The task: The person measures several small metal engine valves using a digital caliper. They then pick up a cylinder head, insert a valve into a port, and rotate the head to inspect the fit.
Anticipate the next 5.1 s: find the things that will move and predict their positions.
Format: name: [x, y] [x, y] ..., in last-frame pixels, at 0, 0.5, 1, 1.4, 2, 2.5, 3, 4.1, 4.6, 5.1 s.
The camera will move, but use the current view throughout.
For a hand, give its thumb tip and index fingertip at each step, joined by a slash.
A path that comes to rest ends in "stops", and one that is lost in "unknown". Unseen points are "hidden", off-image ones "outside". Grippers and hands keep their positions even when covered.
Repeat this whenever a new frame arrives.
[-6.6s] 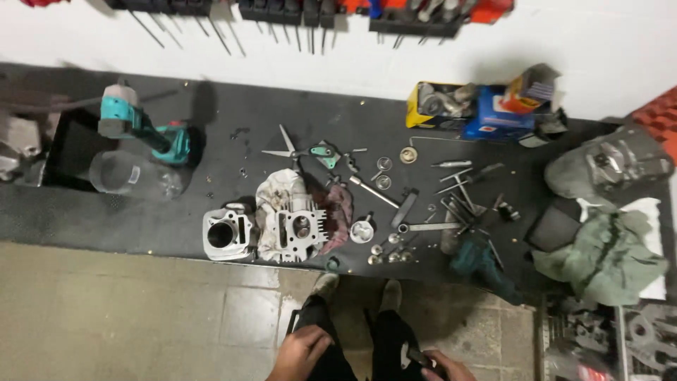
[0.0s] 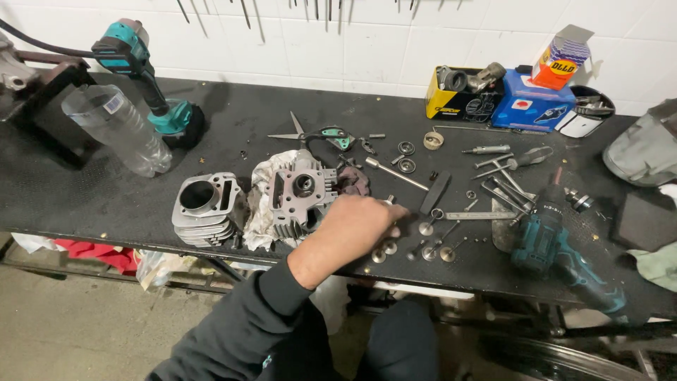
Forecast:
digital caliper: hidden hidden hidden [408, 363] outside outside outside outside [506, 365] [508, 363]
metal engine valve: [379, 255] [376, 258] [330, 350] outside outside outside outside outside hidden hidden
shiny metal engine valve: [390, 248] [390, 248] [390, 248] [390, 248] [390, 248] [390, 248] [390, 248] [390, 248] [390, 248] [383, 284]
left hand: [390, 233]/[396, 223] [366, 265]/[364, 255] [332, 366]/[337, 352] outside/[361, 370] outside outside outside outside [373, 263]/[376, 256] [393, 256]/[388, 246]

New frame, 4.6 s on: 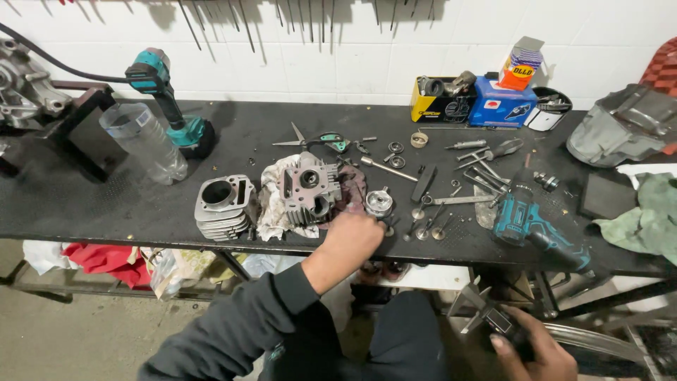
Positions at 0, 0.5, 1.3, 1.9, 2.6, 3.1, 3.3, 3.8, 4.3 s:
digital caliper: [489, 314] [491, 312] [397, 306] [395, 308] stops
shiny metal engine valve: [388, 230] [383, 257] [372, 316] [370, 320] stops
left hand: [372, 237]/[373, 231] [387, 228]/[383, 219] [353, 308]/[372, 291] [356, 309]/[377, 299] [359, 313]/[379, 296] [356, 314]/[375, 291] [355, 313]/[376, 297] [357, 313]/[376, 302] [358, 313]/[377, 304]
right hand: [496, 336]/[512, 306] [498, 336]/[513, 306] [412, 331]/[421, 290] [412, 335]/[416, 287] [411, 340]/[415, 288] stops

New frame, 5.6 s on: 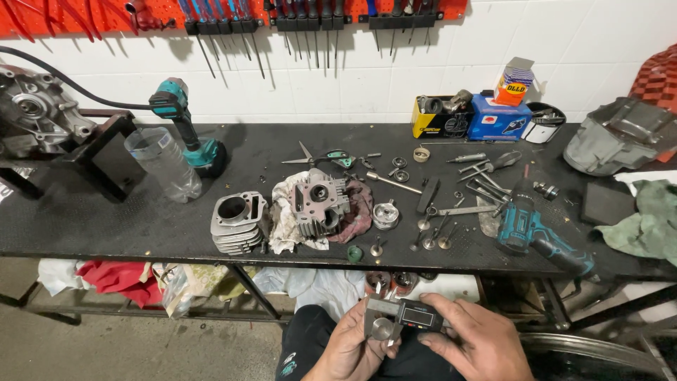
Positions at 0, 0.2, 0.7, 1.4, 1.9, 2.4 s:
digital caliper: [408, 313] [408, 313] [488, 302] [513, 314] [520, 319] [519, 337]
shiny metal engine valve: [383, 328] [383, 329] [388, 313] [393, 323] [387, 326] [367, 280]
left hand: [370, 315]/[390, 304] [371, 314]/[390, 304] [366, 305]/[372, 302] [382, 324]/[383, 314] [381, 322]/[383, 313] [367, 282]/[365, 273]
right hand: [425, 342]/[426, 293] [424, 343]/[425, 293] [495, 336]/[498, 303] [533, 348]/[533, 322] [533, 346]/[539, 322] [537, 353]/[535, 334]

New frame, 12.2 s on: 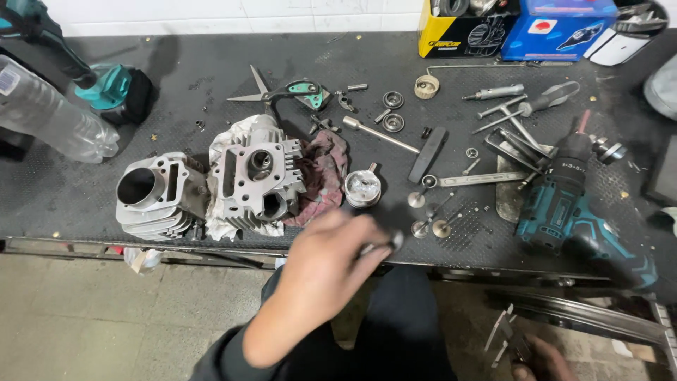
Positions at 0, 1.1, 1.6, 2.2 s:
dark engine valve: [392, 242] [353, 369] [353, 375] [351, 377]
left hand: [382, 259]/[371, 248] [347, 370]/[360, 363] [346, 378]/[359, 371] outside/[361, 372]

